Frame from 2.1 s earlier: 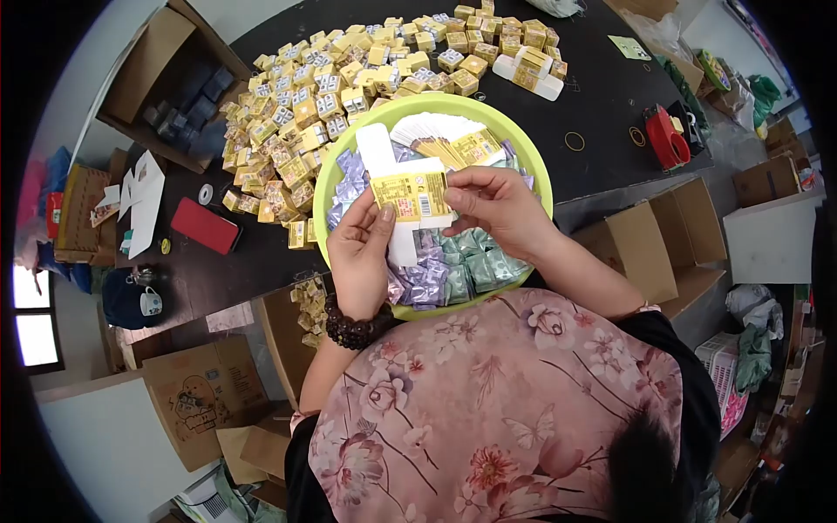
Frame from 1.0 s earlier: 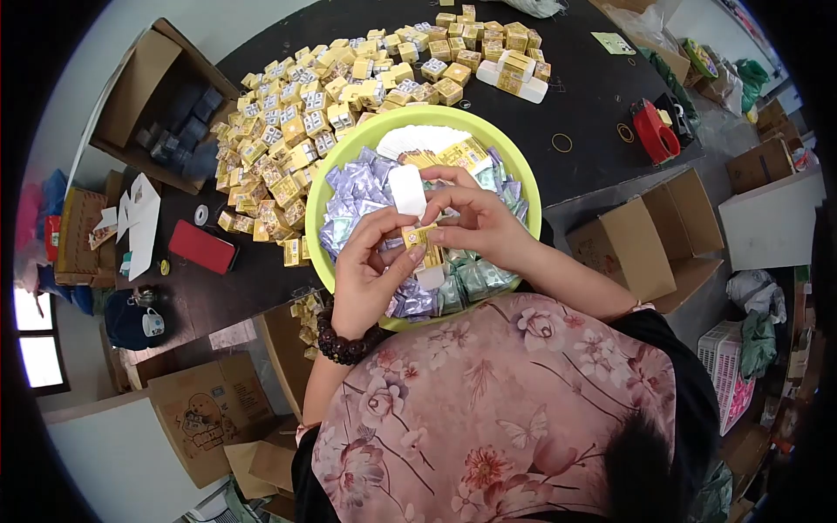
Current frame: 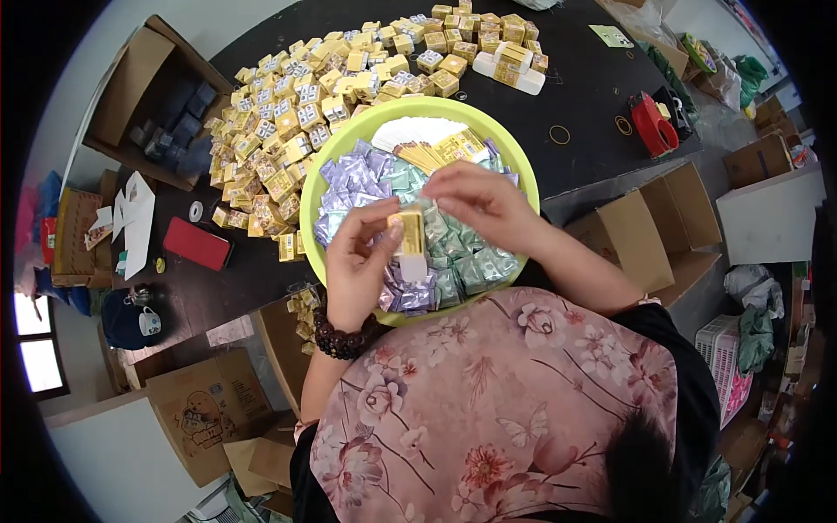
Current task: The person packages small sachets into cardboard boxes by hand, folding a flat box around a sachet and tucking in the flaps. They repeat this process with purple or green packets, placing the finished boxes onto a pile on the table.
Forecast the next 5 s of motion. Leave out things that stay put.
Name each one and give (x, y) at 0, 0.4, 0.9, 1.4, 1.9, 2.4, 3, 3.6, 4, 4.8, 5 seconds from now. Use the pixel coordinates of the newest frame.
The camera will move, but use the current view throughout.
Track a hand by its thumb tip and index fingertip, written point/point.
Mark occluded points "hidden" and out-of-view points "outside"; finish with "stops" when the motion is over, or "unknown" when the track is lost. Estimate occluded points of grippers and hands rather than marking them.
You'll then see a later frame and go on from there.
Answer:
small yellow cardboard box: (408, 233) (368, 215) (390, 210) (429, 240) (402, 229) (387, 238) (359, 259) hidden hidden hidden hidden
small yellow cardboard box: (459, 148) (459, 148) (459, 148) (459, 148) (459, 148) (459, 148) (459, 148) (454, 147) (448, 146) (429, 132) (435, 129)
left hand: (399, 233)/(391, 206) (353, 218)/(351, 192) (387, 213)/(376, 183) (379, 216)/(401, 201) (379, 223)/(393, 192) (377, 231)/(382, 199) (350, 257)/(359, 225) (302, 264)/(284, 249) (394, 232)/(382, 209) (399, 224)/(388, 208) (402, 216)/(390, 200)
right hand: (442, 208)/(426, 192) (461, 208)/(458, 192) (436, 227)/(436, 221) (439, 258)/(434, 246) (410, 234)/(418, 221) (405, 225)/(393, 216) (407, 239)/(389, 224) (449, 171)/(462, 123) (442, 174)/(467, 139) (447, 135)/(453, 123) (453, 120)/(454, 112)

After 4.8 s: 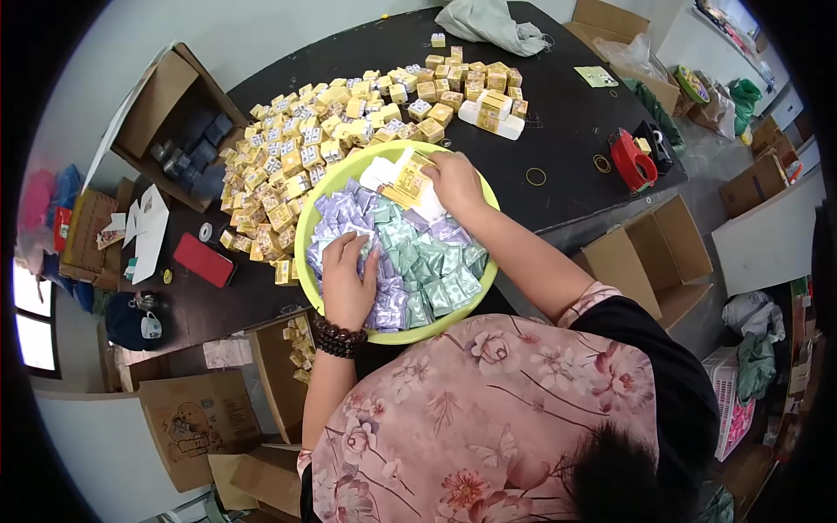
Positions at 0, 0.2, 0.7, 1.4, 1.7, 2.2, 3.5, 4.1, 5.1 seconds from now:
small yellow cardboard box: (409, 177) (413, 173) (368, 221) (367, 251) (367, 258) (365, 257) (310, 246) (328, 265) (334, 269)
purple sachet: hidden hidden hidden hidden hidden hidden (322, 229) (322, 251) hidden
left hand: (373, 254)/(365, 240) (375, 247)/(367, 233) (348, 226)/(351, 209) (363, 255)/(345, 224) (366, 257)/(354, 234) (364, 258)/(338, 231) (297, 248)/(292, 227) (309, 268)/(308, 260) (322, 276)/(321, 255)
right hand: (423, 179)/(430, 168) (426, 165)/(429, 159) (386, 217)/(374, 215) (379, 249)/(360, 226) (378, 249)/(367, 234) (367, 243)/(364, 234) (339, 238)/(325, 232) (342, 245)/(323, 248) (336, 278)/(326, 260)

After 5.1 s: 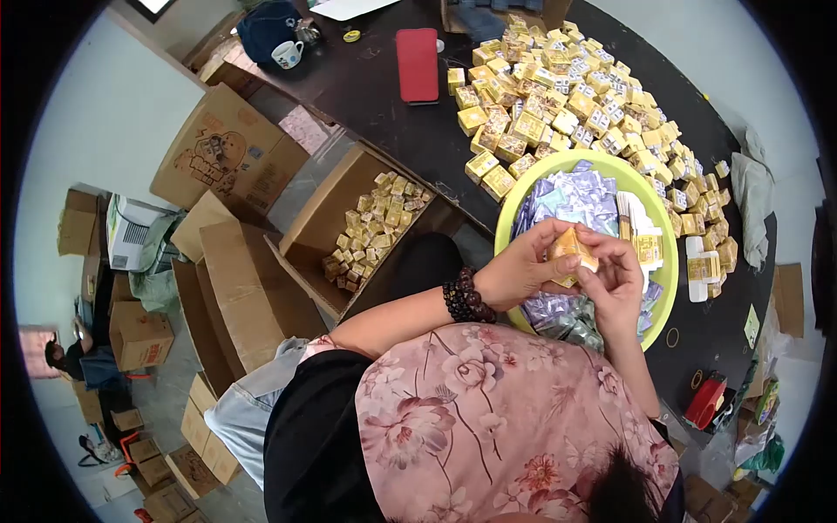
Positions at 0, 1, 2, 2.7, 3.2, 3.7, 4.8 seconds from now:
small yellow cardboard box: (647, 251) (642, 246) (583, 257) (582, 277) (577, 269) (563, 260) (525, 201)
left hand: (575, 256)/(583, 235) (480, 225)/(469, 190) (579, 254)/(580, 220) (579, 282)/(588, 257) (578, 279)/(581, 231) (563, 253)/(565, 238) (511, 197)/(508, 192)
right hand: (578, 271)/(595, 253) (630, 263)/(660, 243) (590, 277)/(594, 261) (591, 279)/(596, 263) (588, 263)/(591, 253) (589, 240)/(587, 232) (574, 220)/(579, 206)

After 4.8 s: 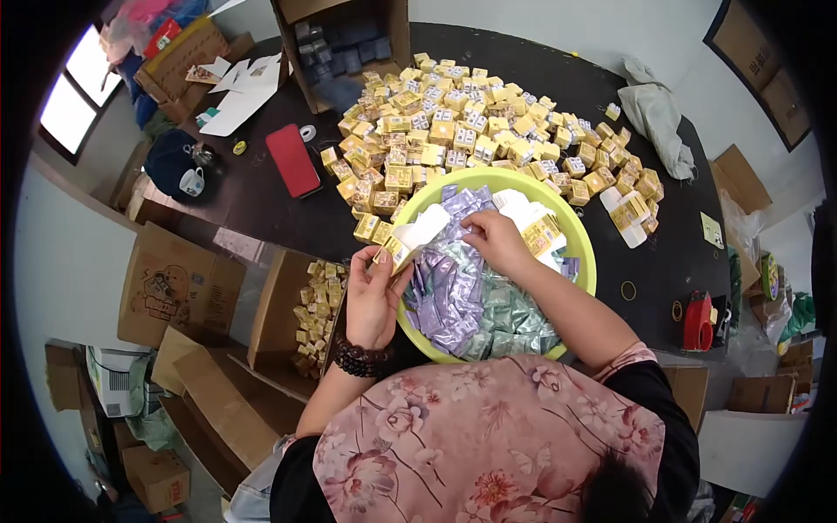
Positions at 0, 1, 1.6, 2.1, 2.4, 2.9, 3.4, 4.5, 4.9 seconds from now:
small yellow cardboard box: (396, 252) (448, 303) (459, 297) (450, 298) (316, 283) hidden hidden hidden hidden
small yellow cardboard box: (541, 233) (541, 233) (541, 233) (541, 233) (540, 231) (470, 265) (465, 276) (467, 292) (467, 291)
left hand: (381, 255)/(381, 250) (429, 276)/(446, 268) (446, 287)/(460, 264) (446, 289)/(454, 263) (328, 282)/(311, 258) (448, 263)/(448, 247) (460, 278)/(448, 238) (468, 294)/(455, 260) (465, 297)/(454, 260)
right hand: (463, 243)/(464, 227) (468, 294)/(456, 287) (469, 299)/(476, 285) (465, 312)/(456, 292) (534, 247)/(556, 221) (502, 261)/(497, 257) (479, 279)/(481, 246) (476, 287)/(476, 274) (477, 281)/(476, 273)

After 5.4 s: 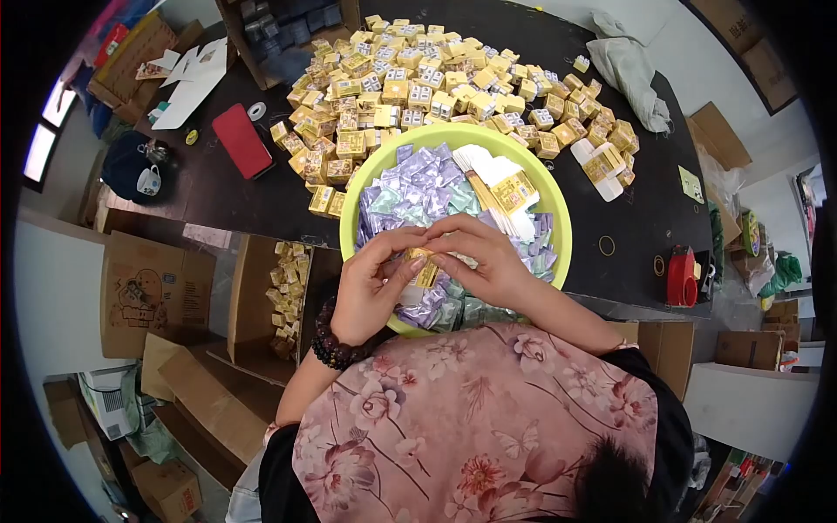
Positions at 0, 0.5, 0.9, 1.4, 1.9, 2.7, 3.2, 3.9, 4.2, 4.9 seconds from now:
small yellow cardboard box: (421, 268) (318, 241) (372, 229) (390, 282) (386, 272) (371, 264) hidden hidden hidden hidden
small yellow cardboard box: (513, 191) (513, 191) (513, 191) (513, 191) (513, 191) (513, 191) (504, 195) (437, 223) (431, 234) (430, 263)
left hand: (420, 266)/(421, 235) (308, 240)/(310, 216) (361, 239)/(359, 214) (376, 253)/(390, 247) (382, 256)/(404, 230) (366, 267)/(367, 236) (363, 265)/(333, 234) (404, 225)/(401, 207) (416, 241)/(411, 215) (423, 265)/(416, 236)
right hand: (439, 260)/(428, 248) (387, 204)/(378, 198) (410, 230)/(404, 223) (417, 275)/(398, 271) (414, 264)/(417, 251) (438, 247)/(429, 222) (501, 214)/(524, 179) (472, 216)/(467, 217) (442, 234)/(443, 212) (443, 254)/(439, 239)

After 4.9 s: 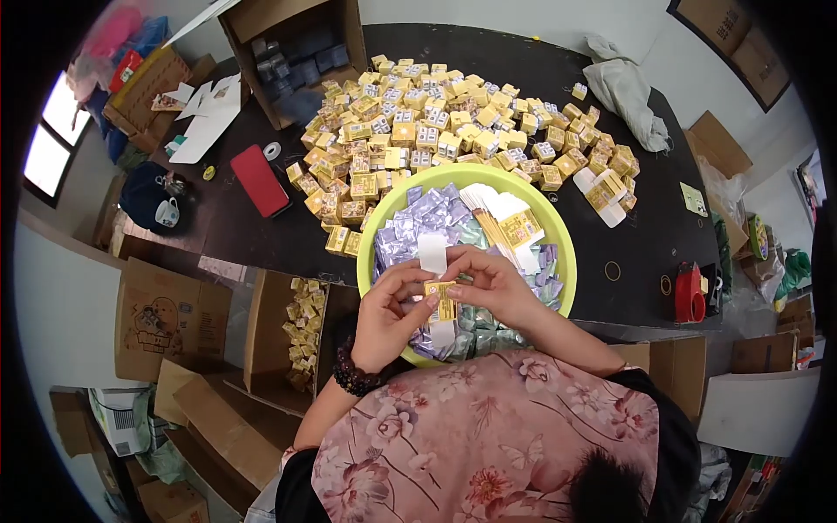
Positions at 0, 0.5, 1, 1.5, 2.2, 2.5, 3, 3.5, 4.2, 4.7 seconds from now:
small yellow cardboard box: (441, 299) (443, 299) (428, 309) (401, 287) (369, 293) (391, 285) (386, 290) (412, 328) (414, 298) (390, 302)
left hand: (434, 301)/(427, 275) (438, 306)/(425, 268) (422, 305)/(424, 285) (373, 294)/(372, 289) (354, 288)/(362, 272) (389, 290)/(394, 263) (392, 303)/(381, 277) (400, 308)/(409, 290) (414, 302)/(413, 261) (383, 298)/(391, 276)
right hand: (452, 291)/(449, 277) (452, 283)/(451, 274) (438, 299)/(430, 290) (427, 264)/(426, 254) (455, 280)/(444, 267) (445, 259)/(445, 255) (422, 291)/(403, 287) (432, 328)/(423, 321) (438, 278)/(436, 271) (434, 300)/(420, 275)

